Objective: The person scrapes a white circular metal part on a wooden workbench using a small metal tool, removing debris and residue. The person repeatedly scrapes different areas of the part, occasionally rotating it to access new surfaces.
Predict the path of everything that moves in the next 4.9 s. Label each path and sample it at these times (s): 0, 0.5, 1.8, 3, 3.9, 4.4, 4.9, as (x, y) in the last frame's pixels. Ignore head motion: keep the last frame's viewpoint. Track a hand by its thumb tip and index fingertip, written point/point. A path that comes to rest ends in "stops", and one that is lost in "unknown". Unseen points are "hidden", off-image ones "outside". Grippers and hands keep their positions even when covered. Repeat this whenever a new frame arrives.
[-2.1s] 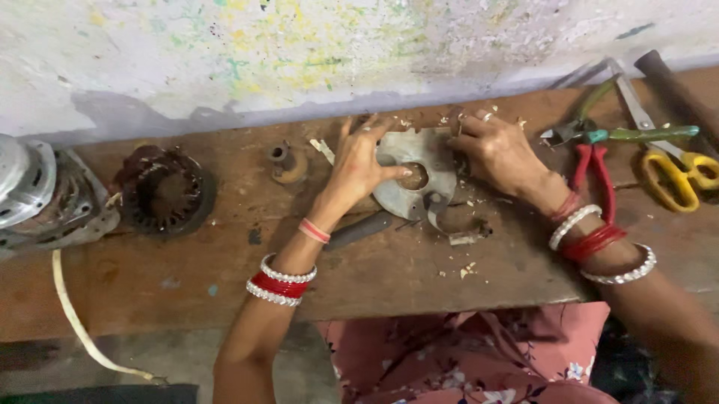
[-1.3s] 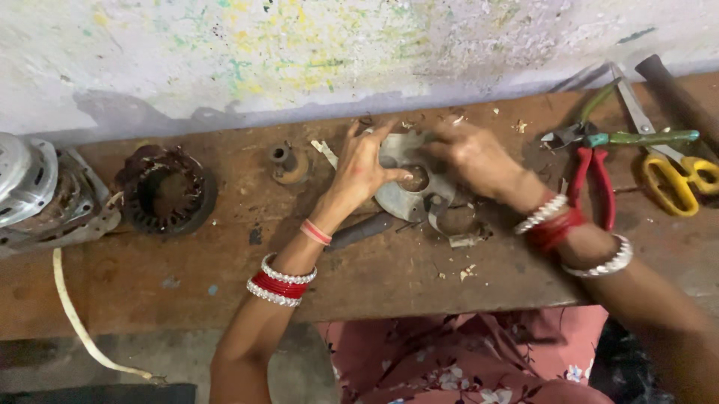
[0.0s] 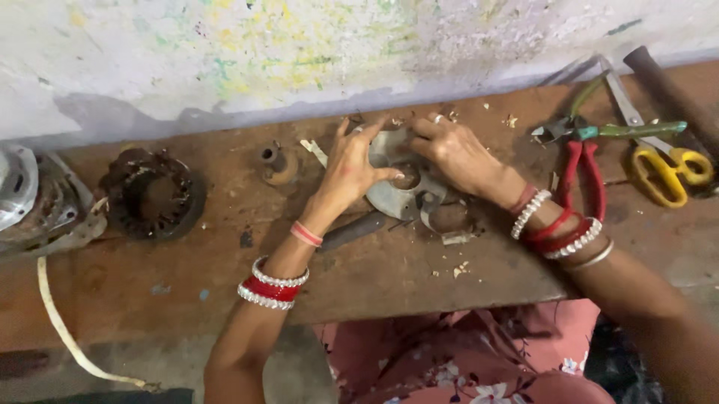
strip of sandpaper: (409, 146) (448, 144) (399, 148) (402, 151) (421, 146) (406, 146) (410, 145)
right hand: (430, 153)/(411, 140) (456, 144)/(438, 131) (421, 154)/(402, 141) (425, 165)/(409, 153) (440, 156)/(417, 141) stops

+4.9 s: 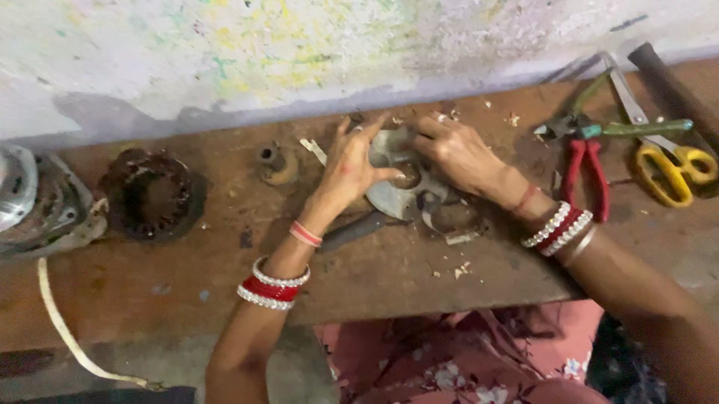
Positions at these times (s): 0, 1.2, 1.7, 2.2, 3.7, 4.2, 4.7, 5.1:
strip of sandpaper: (411, 144) (426, 146) (403, 144) (396, 149) (401, 149) (403, 137) (412, 138) (419, 138)
left hand: (399, 176)/(388, 111) (401, 179)/(387, 111) (405, 178)/(392, 110) (401, 180)/(387, 113) (401, 176)/(387, 114) (398, 155)/(395, 145) (400, 160)/(389, 128) (399, 148)/(388, 144)
right hand: (436, 153)/(416, 140) (443, 155)/(415, 137) (426, 155)/(407, 142) (416, 159)/(400, 148) (423, 160)/(412, 149) (423, 154)/(415, 142) (429, 151)/(428, 129) (426, 157)/(428, 135)

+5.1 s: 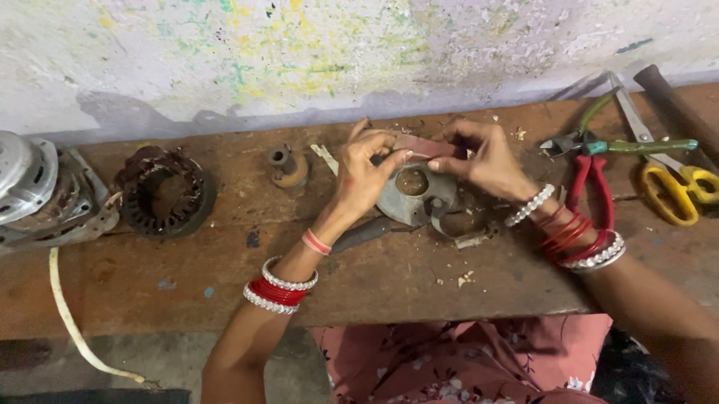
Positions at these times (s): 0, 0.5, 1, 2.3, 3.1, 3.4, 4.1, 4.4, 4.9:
round metal plate with center hole and attached band: (413, 183) (414, 180) (411, 182) (411, 183) (416, 187) (418, 194) (421, 191) (421, 188) (432, 173)
strip of sandpaper: (427, 147) (436, 149) (419, 154) (405, 142) (419, 144) (418, 147) (451, 144) (428, 143) (462, 130)
left hand: (407, 156)/(397, 152) (400, 183)/(378, 131) (403, 184)/(388, 133) (404, 188)/(385, 126) (407, 189)/(393, 128) (412, 194)/(400, 131) (406, 197)/(395, 149) (411, 185)/(407, 139) (370, 135)/(365, 116)
right hand: (433, 166)/(436, 145) (459, 164)/(438, 151) (433, 163)/(406, 154) (424, 158)/(404, 143) (433, 154)/(417, 140) (429, 156)/(426, 146) (442, 154)/(448, 132) (429, 158)/(419, 137) (457, 139)/(461, 127)

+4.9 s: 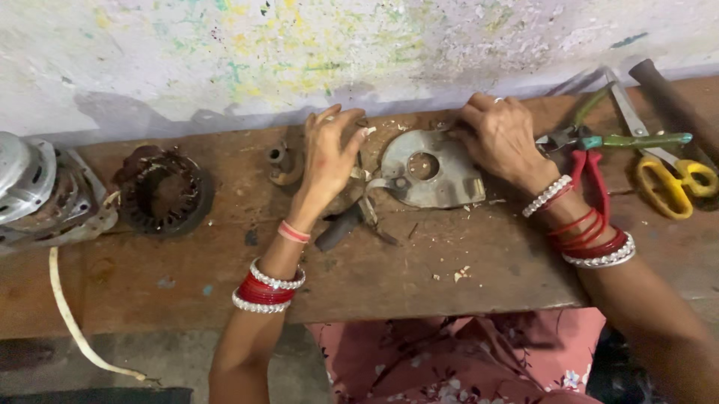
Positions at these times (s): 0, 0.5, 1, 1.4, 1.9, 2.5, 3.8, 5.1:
round metal plate with center hole and attached band: (429, 169) (436, 129) (397, 138) (387, 139) (394, 129) (408, 144) (416, 132) (426, 159)
strip of sandpaper: (458, 126) (468, 109) (433, 140) (420, 149) (434, 169) (430, 188) (455, 128) (468, 127)
left hand: (366, 131)/(361, 112) (348, 126)/(353, 111) (395, 147)/(355, 97) (387, 129)/(350, 86) (405, 112)/(378, 62) (416, 129)/(397, 61) (383, 109)/(388, 66) (390, 124)/(378, 93)
right hand: (453, 135)/(458, 123) (470, 108)/(471, 100) (439, 141)/(437, 133) (428, 148)/(428, 142) (432, 161)/(435, 153) (419, 158)/(417, 143) (454, 122)/(453, 131) (462, 134)/(460, 139)

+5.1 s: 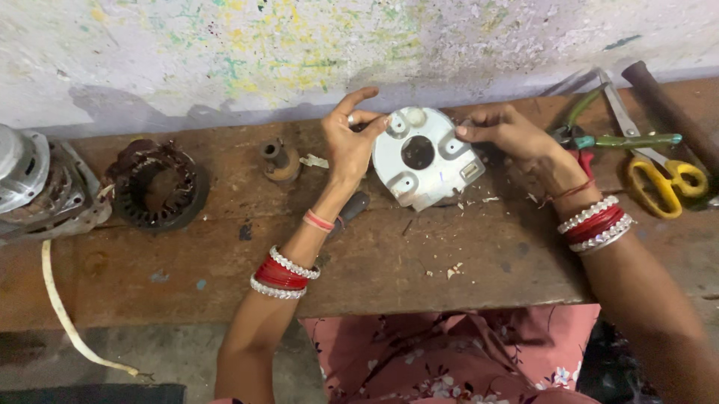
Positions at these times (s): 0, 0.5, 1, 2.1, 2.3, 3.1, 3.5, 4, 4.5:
round metal plate with center hole and attached band: (424, 157) (419, 156) (421, 157) (410, 150) (407, 151) (408, 148) (407, 148) (410, 149) (409, 140)
strip of sandpaper: (465, 126) (479, 121) (467, 125) (449, 135) (442, 132) (440, 162) (439, 166) (449, 143) (451, 139)
left hand: (388, 122)/(377, 90) (380, 116)/(374, 93) (400, 207)/(421, 138) (425, 186)/(416, 115) (421, 195)/(403, 113) (417, 194)/(402, 103) (410, 196)/(407, 101) (413, 196)/(407, 108) (432, 179)/(404, 148)
right hand: (459, 133)/(457, 138) (480, 110)/(485, 110) (472, 109)/(477, 99) (450, 143)/(438, 130) (442, 149)/(429, 135) (431, 164)/(427, 152) (433, 174)/(432, 160) (441, 155)/(437, 143) (443, 142)/(453, 133)

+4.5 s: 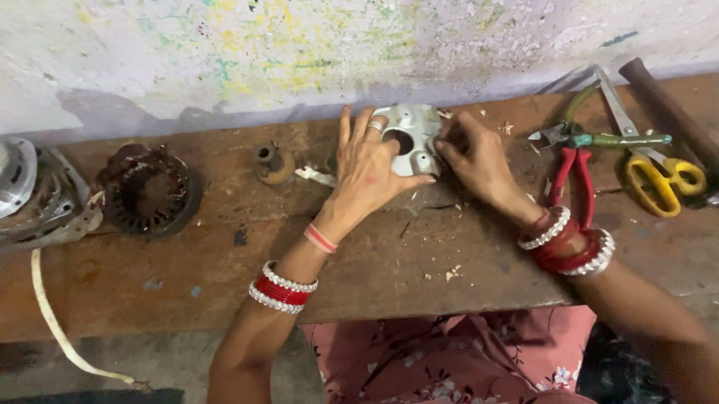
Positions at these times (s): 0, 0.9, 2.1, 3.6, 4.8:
strip of sandpaper: (447, 139) (440, 171) (435, 166) (442, 178) (432, 159)
left hand: (429, 182)/(399, 150) (424, 180)/(403, 151) (419, 177)/(396, 154) (417, 180)/(398, 156) (414, 177)/(394, 154)
right hand: (440, 142)/(449, 133) (434, 158)/(436, 156) (430, 158)/(430, 157) (433, 159)/(437, 159) (428, 154)/(429, 152)

